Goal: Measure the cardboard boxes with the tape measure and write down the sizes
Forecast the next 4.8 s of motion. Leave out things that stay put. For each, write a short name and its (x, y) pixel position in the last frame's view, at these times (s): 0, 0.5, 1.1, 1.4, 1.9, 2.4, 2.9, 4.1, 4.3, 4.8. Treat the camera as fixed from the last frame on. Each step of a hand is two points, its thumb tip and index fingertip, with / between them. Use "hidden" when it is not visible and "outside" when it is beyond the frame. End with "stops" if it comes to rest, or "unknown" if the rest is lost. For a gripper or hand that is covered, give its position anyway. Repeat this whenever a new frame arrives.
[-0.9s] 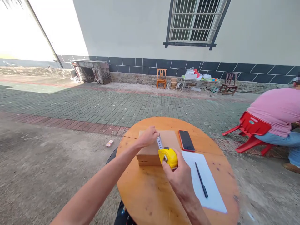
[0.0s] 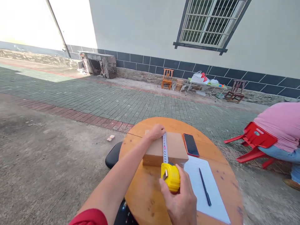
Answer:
brown cardboard box: (166, 148) (166, 148) (166, 148) (166, 148) (165, 150) (159, 157) (160, 160) (157, 158) (155, 157) (155, 157)
yellow tape measure: (171, 177) (170, 177) (175, 179) (179, 191) (197, 161) (190, 168) (172, 145) (159, 148) stops
black pen: (205, 187) (205, 187) (205, 187) (205, 187) (205, 187) (205, 187) (205, 187) (205, 187) (208, 185) (214, 180)
right hand: (164, 177)/(176, 166) (162, 178)/(175, 166) (170, 181)/(179, 170) (177, 200)/(186, 184) (202, 164)/(197, 157) (197, 169)/(189, 163) (171, 151)/(173, 140) (180, 172)/(181, 157) (204, 181)/(198, 173) (215, 192)/(214, 194)

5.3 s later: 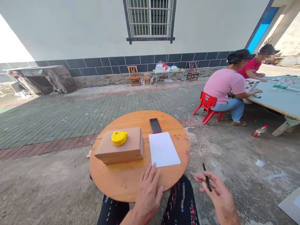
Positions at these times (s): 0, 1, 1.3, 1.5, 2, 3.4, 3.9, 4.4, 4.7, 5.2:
black pen: (207, 178) (188, 162) (181, 164) (183, 169) (183, 172) (163, 158) stops
left hand: (157, 187)/(160, 171) (159, 180)/(157, 166) (157, 179)/(156, 165) (155, 177)/(154, 166) (156, 178)/(155, 168) (151, 177)/(156, 167) stops
right hand: (203, 180)/(203, 175) (185, 163)/(183, 156) (178, 165)/(178, 157) (179, 170)/(179, 162) (176, 165)/(175, 162) (154, 154)/(154, 158) stops

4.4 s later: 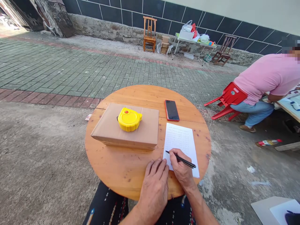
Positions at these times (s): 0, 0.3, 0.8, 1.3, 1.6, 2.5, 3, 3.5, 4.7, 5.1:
black pen: (181, 159) (181, 159) (183, 160) (182, 159) (182, 159) (188, 159) (185, 160) stops
left hand: (163, 178)/(170, 167) (163, 178)/(170, 166) (163, 177)/(170, 167) (164, 176)/(170, 167) (164, 177)/(170, 167) (164, 172)/(170, 166) stops

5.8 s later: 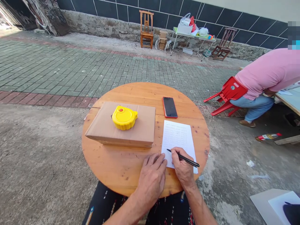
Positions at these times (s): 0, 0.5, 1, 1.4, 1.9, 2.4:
black pen: (183, 157) (187, 159) (185, 158) (184, 158) (185, 157) (195, 160)
right hand: (173, 150)/(171, 153) (176, 150)/(174, 152) (175, 149)/(172, 153) (174, 150)/(172, 153) (174, 150)/(172, 153) (186, 150)/(183, 148)

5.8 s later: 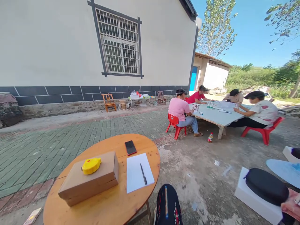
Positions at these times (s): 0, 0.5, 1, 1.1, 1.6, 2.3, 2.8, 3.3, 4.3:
brown cardboard box: (91, 179) (91, 179) (91, 179) (91, 179) (97, 175) (98, 176) (98, 175) (97, 179) (95, 190)
yellow tape measure: (91, 166) (91, 166) (91, 166) (91, 166) (91, 166) (93, 165) (120, 152) (119, 158) (130, 173)

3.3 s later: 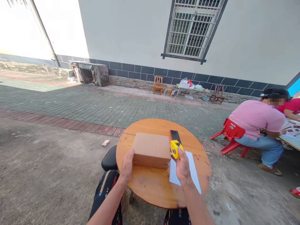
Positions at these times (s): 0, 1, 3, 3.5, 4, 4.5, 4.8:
brown cardboard box: (150, 154) (150, 163) (153, 157) stops
yellow tape measure: (176, 149) (182, 171) (180, 197) (181, 141) (187, 141) stops
right hand: (178, 147)/(174, 145) (187, 170)/(185, 162) (182, 204)/(178, 188) (180, 141)/(181, 139) (187, 140)/(187, 139) stops

